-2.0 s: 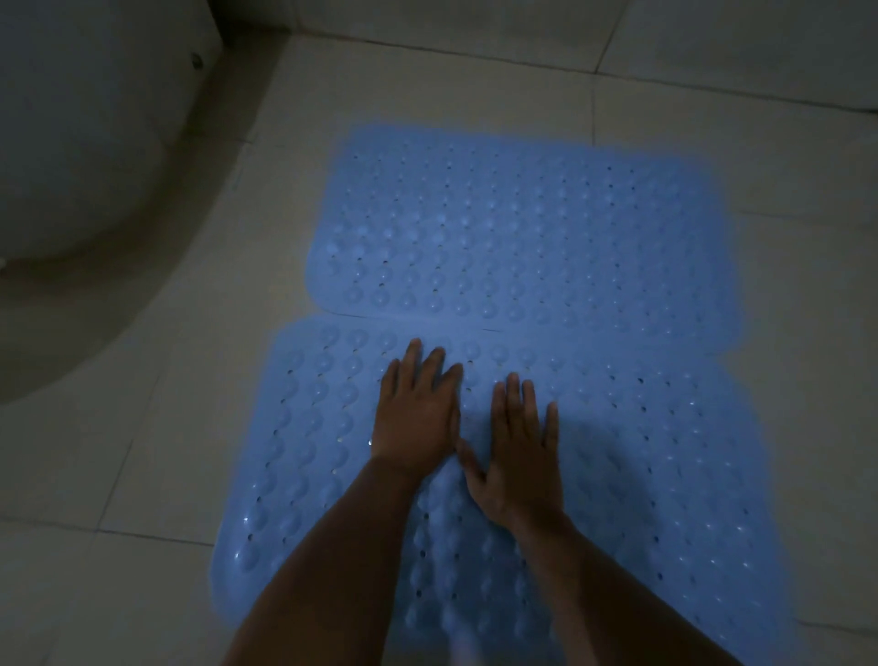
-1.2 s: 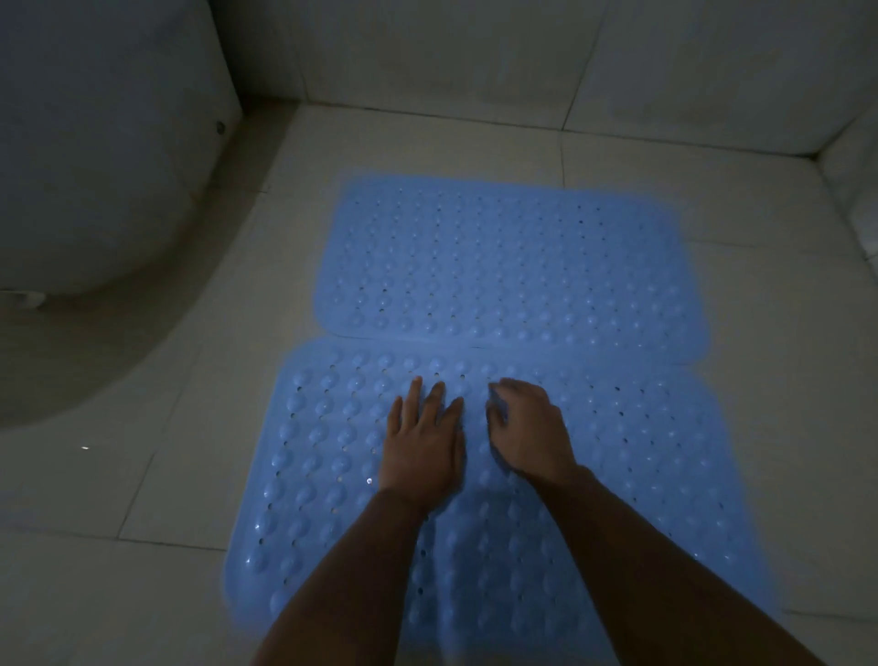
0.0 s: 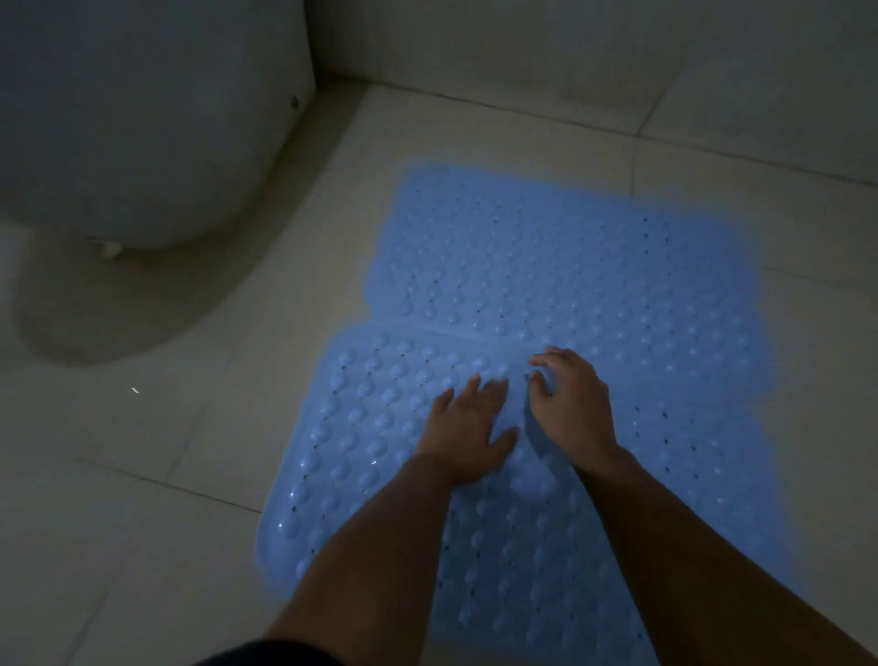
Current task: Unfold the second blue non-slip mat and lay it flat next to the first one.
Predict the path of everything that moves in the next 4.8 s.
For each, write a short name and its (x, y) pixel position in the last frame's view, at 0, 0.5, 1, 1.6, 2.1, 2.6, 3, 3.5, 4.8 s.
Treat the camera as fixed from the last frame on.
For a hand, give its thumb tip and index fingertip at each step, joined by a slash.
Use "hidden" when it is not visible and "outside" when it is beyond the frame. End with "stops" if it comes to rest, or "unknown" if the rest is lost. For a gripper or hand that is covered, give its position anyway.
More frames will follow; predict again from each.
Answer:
left hand: (519, 428)/(502, 383) (385, 405)/(387, 379) (374, 405)/(375, 380) (437, 431)/(422, 383) (444, 439)/(422, 383) (390, 374)/(385, 367) (306, 389)/(306, 378) (290, 392)/(287, 375) (387, 472)/(353, 406)
right hand: (537, 378)/(533, 365) (395, 445)/(432, 397) (383, 447)/(428, 392) (448, 384)/(456, 361) (465, 368)/(469, 343) (437, 386)/(438, 370) (311, 447)/(348, 398) (312, 445)/(346, 395) (427, 385)/(421, 374)

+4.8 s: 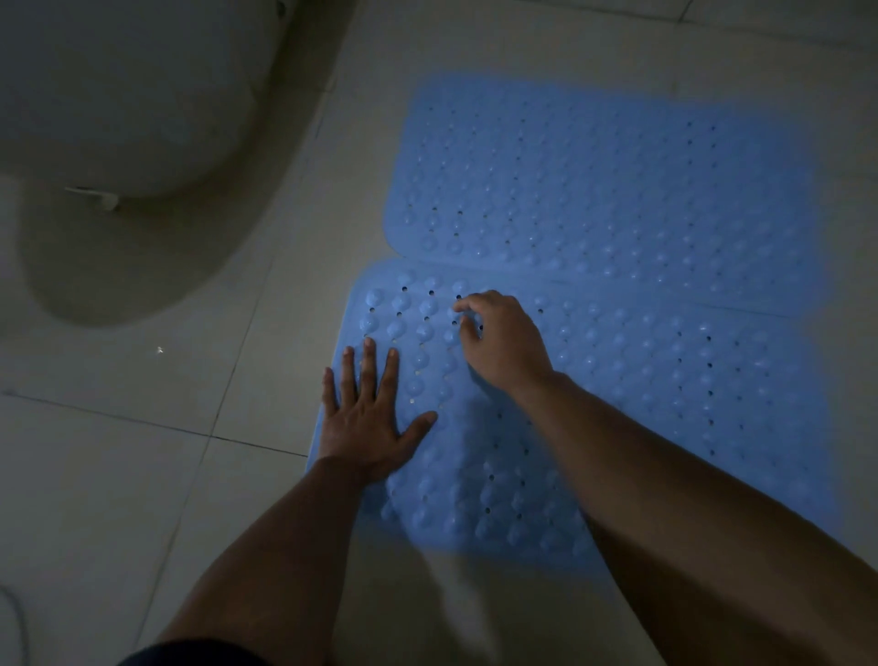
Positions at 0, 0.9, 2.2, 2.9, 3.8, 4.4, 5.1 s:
left hand: (429, 411)/(389, 349) (383, 373)/(374, 353) (580, 446)/(551, 378) (565, 402)/(558, 374) (618, 429)/(612, 392) (732, 503)/(701, 421) (711, 445)/(700, 412)
right hand: (465, 322)/(457, 312) (394, 426)/(426, 373) (605, 354)/(598, 339) (560, 447)/(586, 393) (682, 388)/(680, 349) (758, 388)/(757, 370) (709, 480)/(734, 433)

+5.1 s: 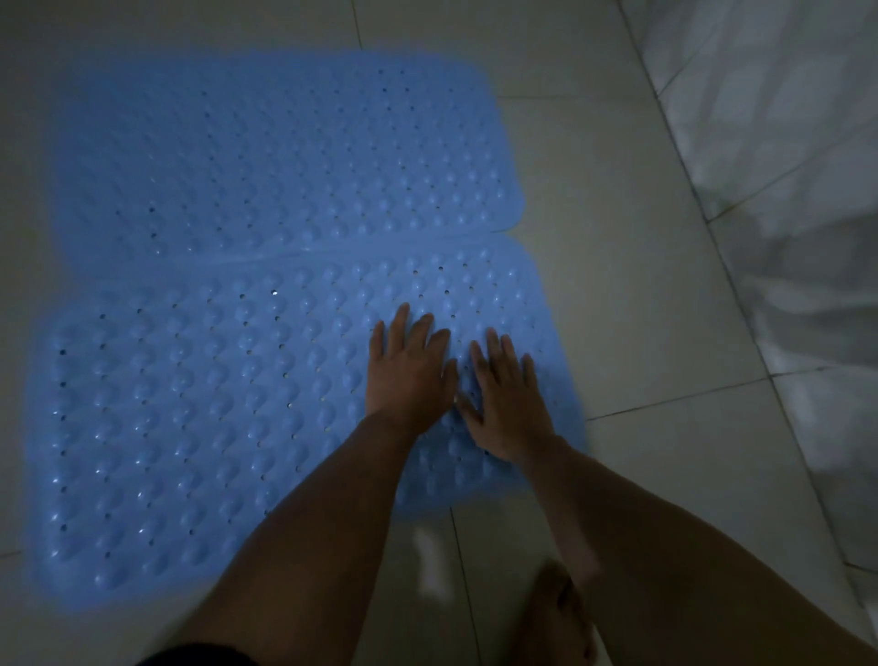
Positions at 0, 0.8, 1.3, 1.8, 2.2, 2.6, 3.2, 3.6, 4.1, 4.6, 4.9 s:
left hand: (448, 365)/(439, 338) (451, 362)/(438, 335) (456, 380)/(442, 350) (432, 375)/(418, 347) (512, 442)/(492, 383) (524, 443)/(493, 380) (411, 410)/(413, 377) (327, 414)/(327, 380) (314, 430)/(314, 396) (388, 456)/(357, 393) (388, 454)/(357, 392)
right hand: (459, 394)/(477, 346) (458, 387)/(478, 343) (496, 404)/(516, 359) (493, 400)/(518, 356) (525, 351)/(531, 338) (504, 322)/(509, 312) (437, 363)/(440, 354) (353, 450)/(378, 395) (353, 444)/(373, 394) (371, 355)/(372, 328) (365, 362)/(365, 332)

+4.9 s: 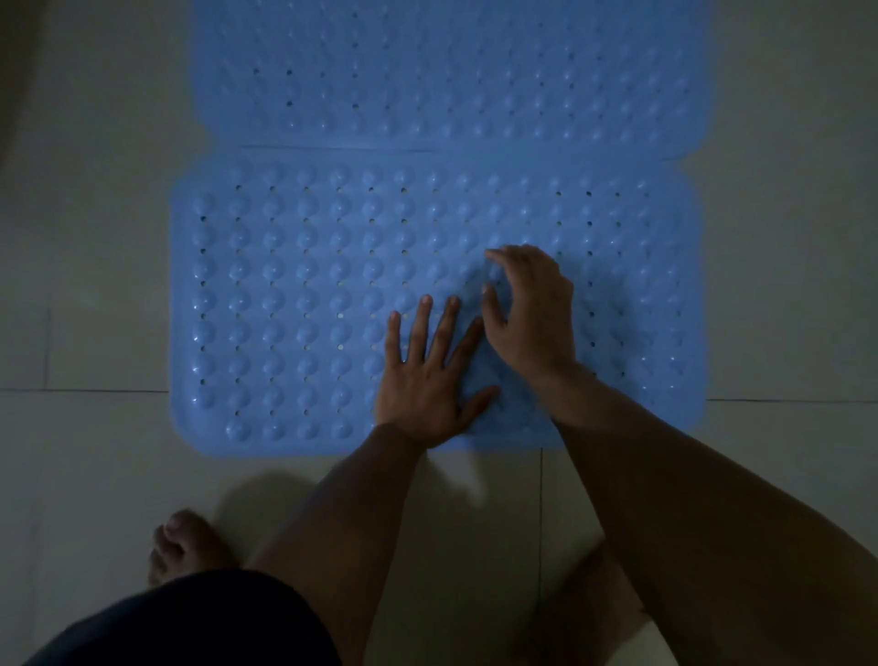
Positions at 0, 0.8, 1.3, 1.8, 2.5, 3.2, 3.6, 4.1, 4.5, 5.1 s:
left hand: (493, 386)/(472, 316) (285, 346)/(286, 309) (286, 374)/(283, 330) (280, 375)/(278, 336) (373, 374)/(340, 313) (378, 375)/(345, 313) (304, 335)/(306, 299) (159, 364)/(140, 314) (138, 340)/(109, 299) (196, 321)/(179, 277)
right hand: (490, 287)/(494, 254) (330, 366)/(339, 315) (309, 386)/(328, 328) (302, 386)/(322, 325) (379, 292)/(365, 266) (380, 278)/(368, 256) (344, 283)/(338, 266) (200, 390)/(213, 330) (200, 395)/(218, 335) (252, 285)/(248, 277)

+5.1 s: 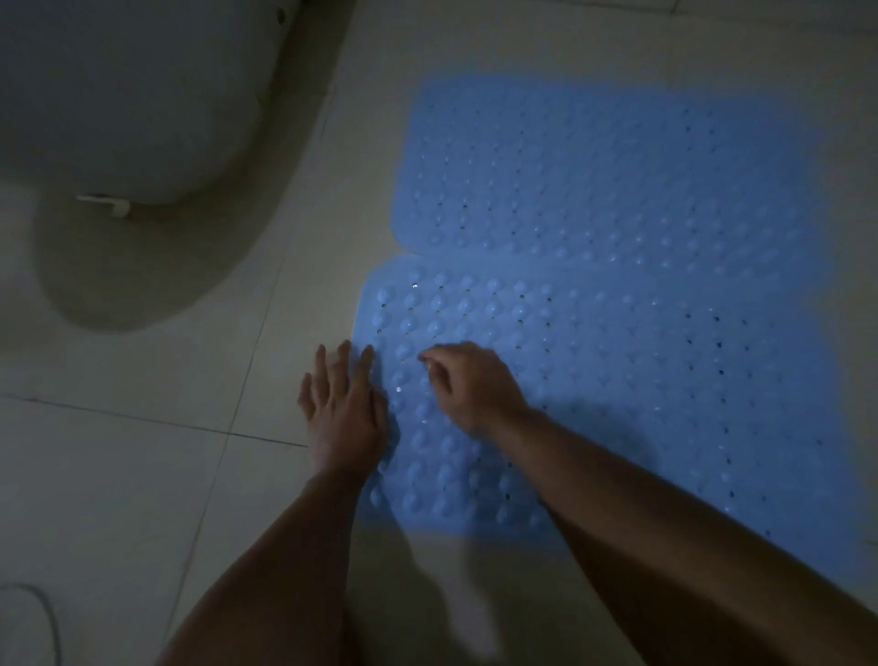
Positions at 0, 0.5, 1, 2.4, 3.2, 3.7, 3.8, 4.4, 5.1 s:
left hand: (375, 390)/(364, 351) (436, 404)/(402, 352) (406, 348)/(385, 334) (537, 334)/(521, 307) (615, 373)/(590, 313) (654, 355)/(620, 318) (667, 364)/(633, 328) (679, 372)/(655, 332) (685, 440)/(653, 375)
right hand: (433, 365)/(423, 358) (479, 332)/(470, 325) (531, 325)/(523, 314) (579, 291)/(586, 280) (667, 360)/(711, 322) (734, 364)/(759, 335) (739, 396)/(768, 364) (722, 408)/(767, 369) (729, 347)/(728, 346)

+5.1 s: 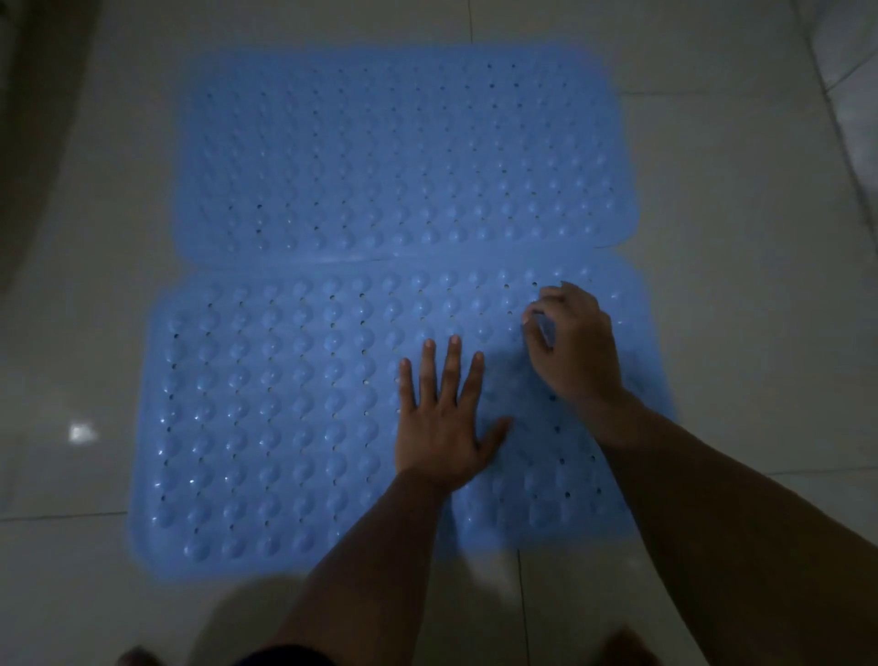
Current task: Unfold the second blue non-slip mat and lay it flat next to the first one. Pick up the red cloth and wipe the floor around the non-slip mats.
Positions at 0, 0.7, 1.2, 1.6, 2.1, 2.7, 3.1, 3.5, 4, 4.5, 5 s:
left hand: (505, 418)/(472, 356) (403, 360)/(398, 317) (332, 326)/(318, 285) (275, 356)/(267, 307) unknown
right hand: (532, 315)/(536, 313) (429, 288)/(439, 279) (389, 292)/(409, 274) (343, 317)/(370, 304) unknown

